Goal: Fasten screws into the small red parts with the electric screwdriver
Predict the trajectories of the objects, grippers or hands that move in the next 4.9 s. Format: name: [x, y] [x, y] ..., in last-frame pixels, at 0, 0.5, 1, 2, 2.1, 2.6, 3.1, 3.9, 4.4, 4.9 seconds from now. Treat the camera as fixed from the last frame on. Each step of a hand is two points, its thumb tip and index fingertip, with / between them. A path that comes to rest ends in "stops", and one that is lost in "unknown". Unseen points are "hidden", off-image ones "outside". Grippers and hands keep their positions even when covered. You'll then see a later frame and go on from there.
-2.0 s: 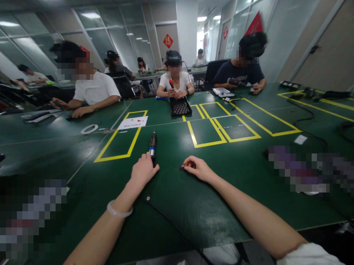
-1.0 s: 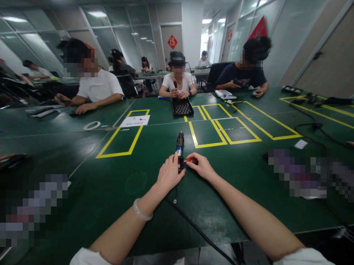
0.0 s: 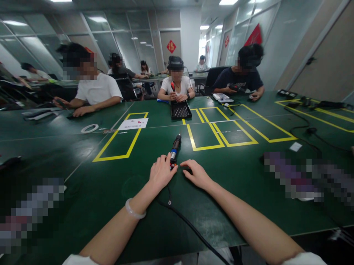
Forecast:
black and blue corded electric screwdriver: [175, 151] [136, 149] [109, 150] [108, 152] stops
left hand: [176, 165]/[171, 154] [139, 160]/[132, 154] [113, 160]/[104, 158] [173, 163]/[177, 159] [183, 164]/[186, 159] [181, 160]/[182, 166] [184, 165]/[183, 167] [185, 168]/[184, 165] [138, 157]/[131, 148] [118, 162]/[110, 158]

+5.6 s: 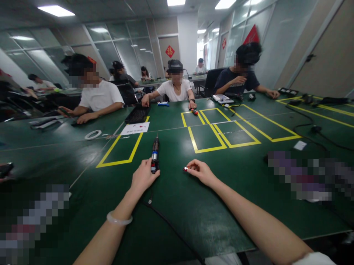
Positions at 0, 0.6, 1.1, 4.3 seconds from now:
black and blue corded electric screwdriver: [155, 155] [181, 157] [181, 157] [100, 157]
left hand: [158, 170]/[153, 159] [182, 178]/[178, 162] [185, 174]/[178, 160] unknown
right hand: [187, 170]/[187, 168] [186, 174]/[186, 171] [186, 172]/[184, 172] [186, 176]/[183, 177]

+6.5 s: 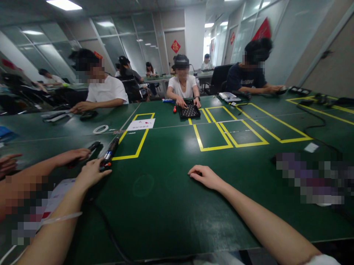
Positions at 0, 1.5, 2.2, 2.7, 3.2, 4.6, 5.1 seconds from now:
black and blue corded electric screwdriver: [108, 154] [110, 156] [110, 156] [110, 156] hidden [187, 157] [186, 157]
left hand: [111, 167]/[105, 159] [191, 171]/[191, 173] [190, 174]/[189, 171] [155, 158]/[151, 145] unknown

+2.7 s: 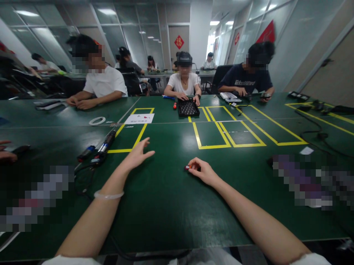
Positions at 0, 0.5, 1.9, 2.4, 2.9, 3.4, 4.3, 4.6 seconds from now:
black and blue corded electric screwdriver: [104, 147] hidden [186, 152] [185, 152] [165, 146] [119, 142] [118, 145] [118, 145]

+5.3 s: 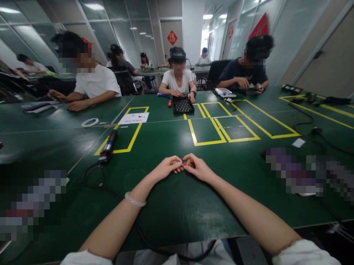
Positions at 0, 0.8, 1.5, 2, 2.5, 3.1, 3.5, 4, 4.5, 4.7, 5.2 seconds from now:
black and blue corded electric screwdriver: [109, 146] [109, 146] [109, 146] [109, 146] [134, 147] [164, 148] [181, 150] [180, 150] [178, 149] [169, 146] [119, 144]
left hand: [183, 164]/[183, 165] [183, 168]/[182, 164] [182, 166]/[183, 164] [138, 146]/[135, 141] unknown

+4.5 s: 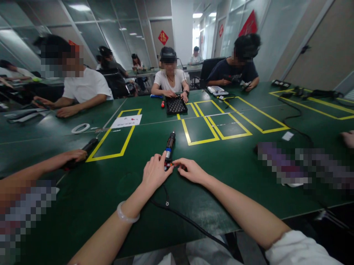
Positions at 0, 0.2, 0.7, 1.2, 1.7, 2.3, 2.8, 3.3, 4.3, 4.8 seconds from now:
black and blue corded electric screwdriver: [169, 150] [160, 148] [110, 149] [104, 151] [97, 153] [97, 153] [97, 153] [97, 153] [139, 151] [160, 150]
left hand: [171, 166]/[166, 152] [161, 162]/[156, 150] [111, 161]/[104, 153] unknown

